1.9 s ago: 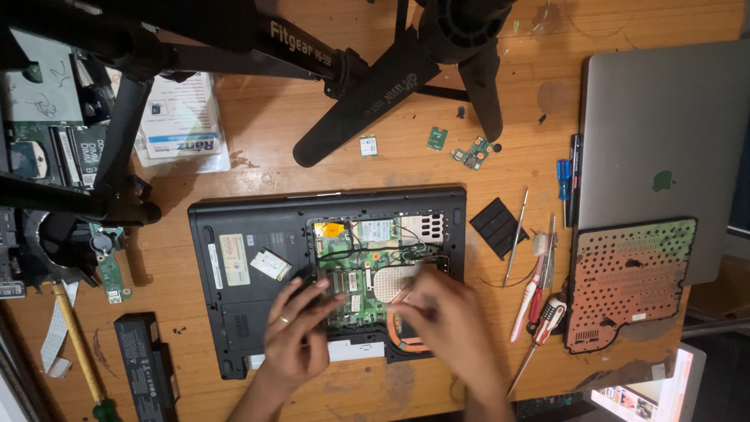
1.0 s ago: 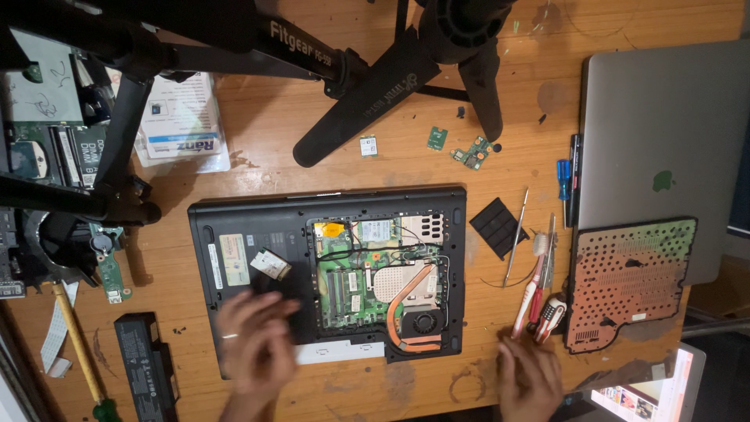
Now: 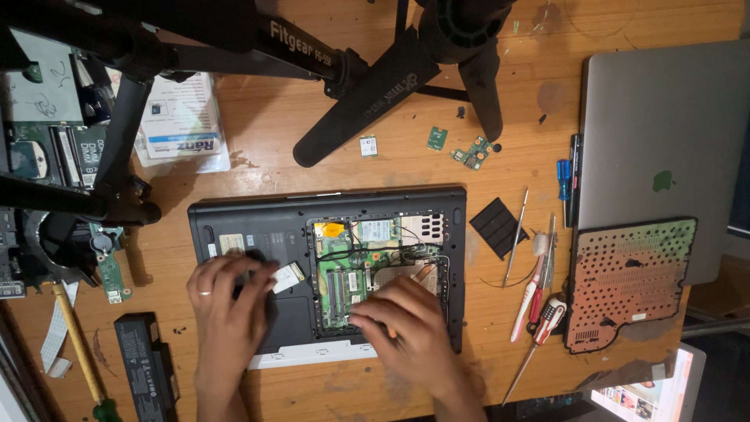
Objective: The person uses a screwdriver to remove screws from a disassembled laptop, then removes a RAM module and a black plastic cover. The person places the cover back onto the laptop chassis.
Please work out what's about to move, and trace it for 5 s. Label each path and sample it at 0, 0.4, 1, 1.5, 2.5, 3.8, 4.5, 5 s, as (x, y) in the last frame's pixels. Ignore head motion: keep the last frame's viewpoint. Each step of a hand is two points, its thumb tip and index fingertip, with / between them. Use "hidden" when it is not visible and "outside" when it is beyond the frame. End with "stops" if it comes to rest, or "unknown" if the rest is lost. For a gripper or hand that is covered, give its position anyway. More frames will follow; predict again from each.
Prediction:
small white-labelled circuit card: (287, 278) (291, 291) (311, 339) (325, 347) (333, 248) stops
left hand: (269, 285)/(269, 268) (296, 301)/(285, 277) (308, 337)/(300, 325) (321, 344)/(320, 331) (271, 293)/(266, 282) (297, 294)/(288, 270) (302, 293)/(289, 267) (327, 301)/(312, 264)
right hand: (353, 318)/(361, 310) (342, 309)/(351, 302) (319, 354)/(321, 332) (331, 349)/(320, 336) (354, 272)/(335, 255) (346, 274)/(329, 255) (342, 271)/(320, 250) (373, 269)/(335, 248)

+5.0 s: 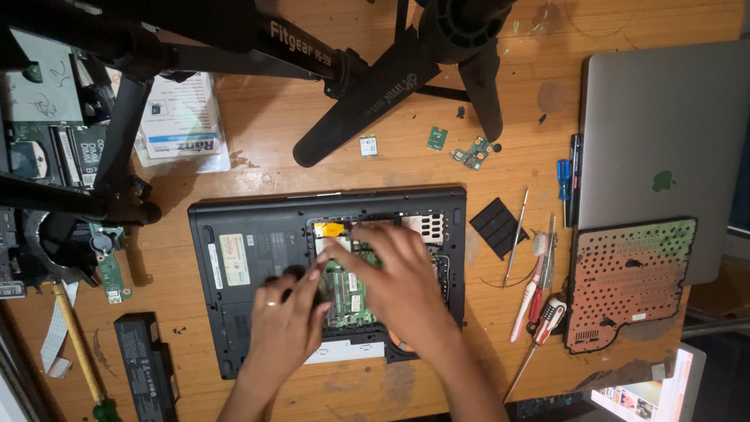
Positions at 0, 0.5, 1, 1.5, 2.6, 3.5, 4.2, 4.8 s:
screwdriver with stars-and-stripes handle: (541, 335) (541, 335) (541, 335) (546, 334) (597, 408) (606, 413) (515, 354) (515, 378)
left hand: (327, 300)/(312, 263) (340, 299)/(324, 257) (338, 297)/(321, 257) (339, 301)/(317, 272) (496, 358)/(497, 330) (425, 372)/(417, 372) (361, 299)/(364, 304) (361, 306)/(360, 314)
right hand: (373, 268)/(335, 246) (524, 337)/(526, 329) (524, 371)/(532, 378) (529, 369)/(529, 371) (575, 397)/(567, 384) (568, 407)/(562, 395) (443, 332)/(441, 323) (446, 351)/(439, 340)

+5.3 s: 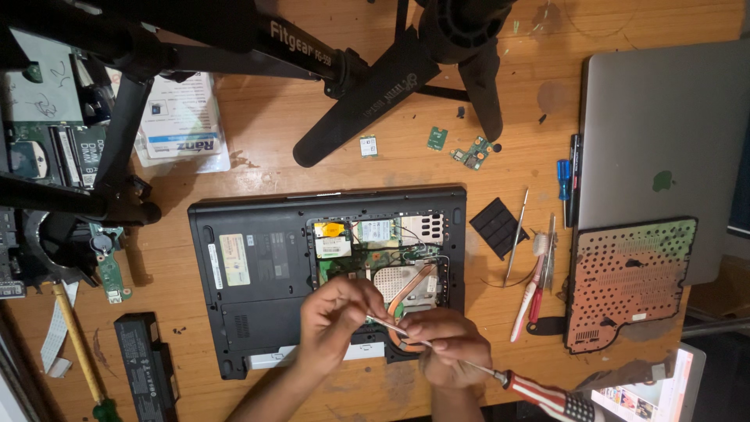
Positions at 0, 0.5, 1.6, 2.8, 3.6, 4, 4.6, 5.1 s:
screwdriver with stars-and-stripes handle: (516, 383) (525, 404) (487, 410) (414, 294) (382, 295) (373, 290) (362, 286) (360, 290)
left hand: (363, 308)/(365, 315) (374, 315)/(375, 320) (368, 322)/(364, 322) (316, 257)/(330, 237) (359, 254)/(351, 248) (343, 250)/(362, 246) (333, 251)/(353, 251) (344, 258)/(349, 252)
right hand: (447, 354)/(437, 341) (462, 375)/(447, 359) (430, 369)/(435, 362) (389, 273)/(368, 266) (338, 260)/(362, 264) (347, 274)/(350, 260) (353, 273)/(352, 259) (339, 270)/(361, 273)

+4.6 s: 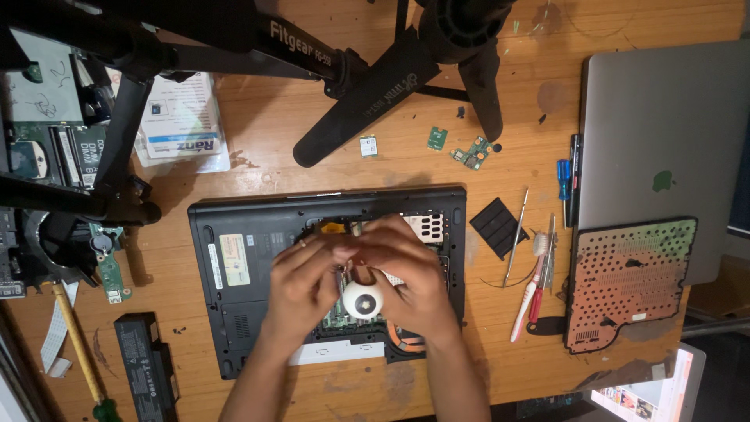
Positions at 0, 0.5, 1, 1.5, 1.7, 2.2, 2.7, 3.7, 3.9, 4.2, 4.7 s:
screwdriver with stars-and-stripes handle: (361, 284) (358, 288) (363, 306) (462, 399) (514, 393) (621, 379) (604, 368) (566, 391) (570, 393) (578, 380) (544, 344)
left hand: (332, 249)/(352, 249) (343, 256)/(348, 250) (335, 261)/(346, 260) (420, 339)/(414, 325) (445, 395)/(465, 371) (489, 357)/(488, 333) (440, 333)/(446, 336) (431, 320)/(435, 320) (435, 325)/(437, 327) (443, 333)/(439, 331) (315, 267)/(329, 260)
right hand: (352, 271)/(350, 257) (337, 268)/(360, 271) (337, 272)/(353, 271) (416, 362)/(426, 346) (569, 406)/(556, 380) (611, 361)/(632, 350) (555, 368)/(542, 356) (507, 364)/(499, 355) (509, 368)/(499, 357) (520, 371)/(502, 348) (485, 346)/(463, 330)

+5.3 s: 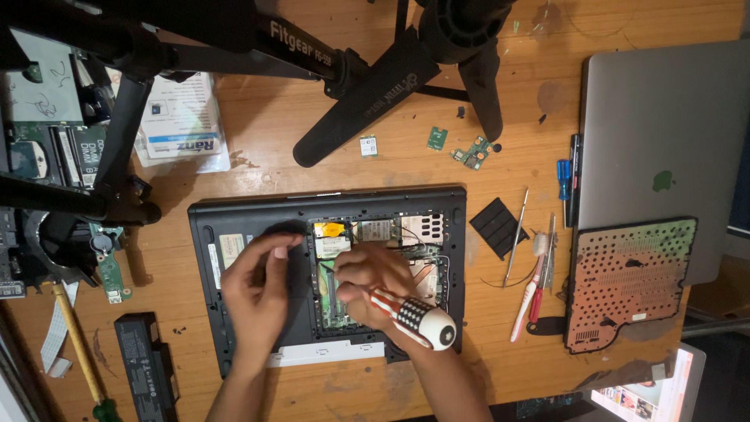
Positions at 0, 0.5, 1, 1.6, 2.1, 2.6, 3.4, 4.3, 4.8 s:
screwdriver with stars-and-stripes handle: (389, 304) (359, 301) (309, 322) (297, 314) (277, 318) (310, 329) (303, 340) (483, 289) (478, 289)
left hand: (281, 249)/(290, 236) (286, 250)/(296, 239) (314, 280)/(311, 261) (324, 284)/(326, 267) (318, 299)/(319, 280) (332, 299)/(323, 276) (320, 304)/(319, 281) (331, 276)/(320, 257) (352, 283)/(337, 247)
right hand: (336, 277)/(343, 280) (322, 274)/(337, 276) (295, 297)/(326, 286) (310, 292)/(311, 286) (305, 302)/(302, 292) (320, 297)/(289, 305) (282, 330)/(294, 311) (478, 300)/(486, 313) (490, 250)/(502, 228)

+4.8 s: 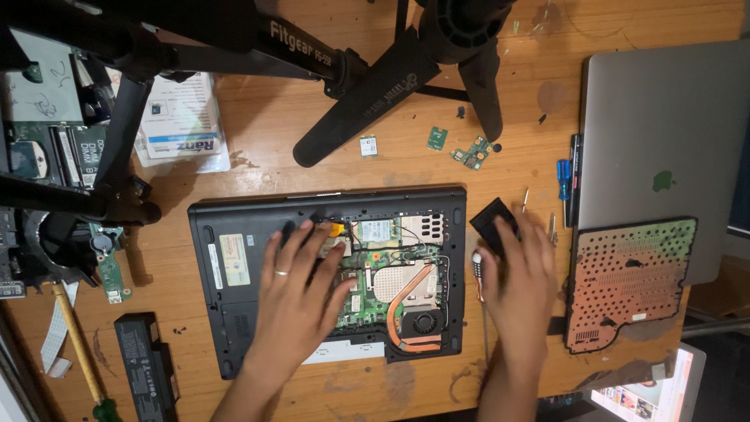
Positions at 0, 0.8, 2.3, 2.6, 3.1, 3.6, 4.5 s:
black ribbed plastic slot cover: (493, 224) (522, 244) (515, 211) (522, 212) (499, 219) (487, 219) hidden
left hand: (353, 283)/(338, 246) (349, 277)/(315, 222) (453, 211)/(466, 192) (456, 210)/(469, 192) (401, 246)/(418, 200) (371, 267)/(359, 224) (372, 265)/(361, 223)
right hand: (491, 250)/(503, 228) (517, 251)/(542, 228) (521, 219)/(547, 204) (530, 222)/(558, 206) (507, 232)/(535, 199) (492, 232)/(520, 197) (477, 241)/(471, 216)

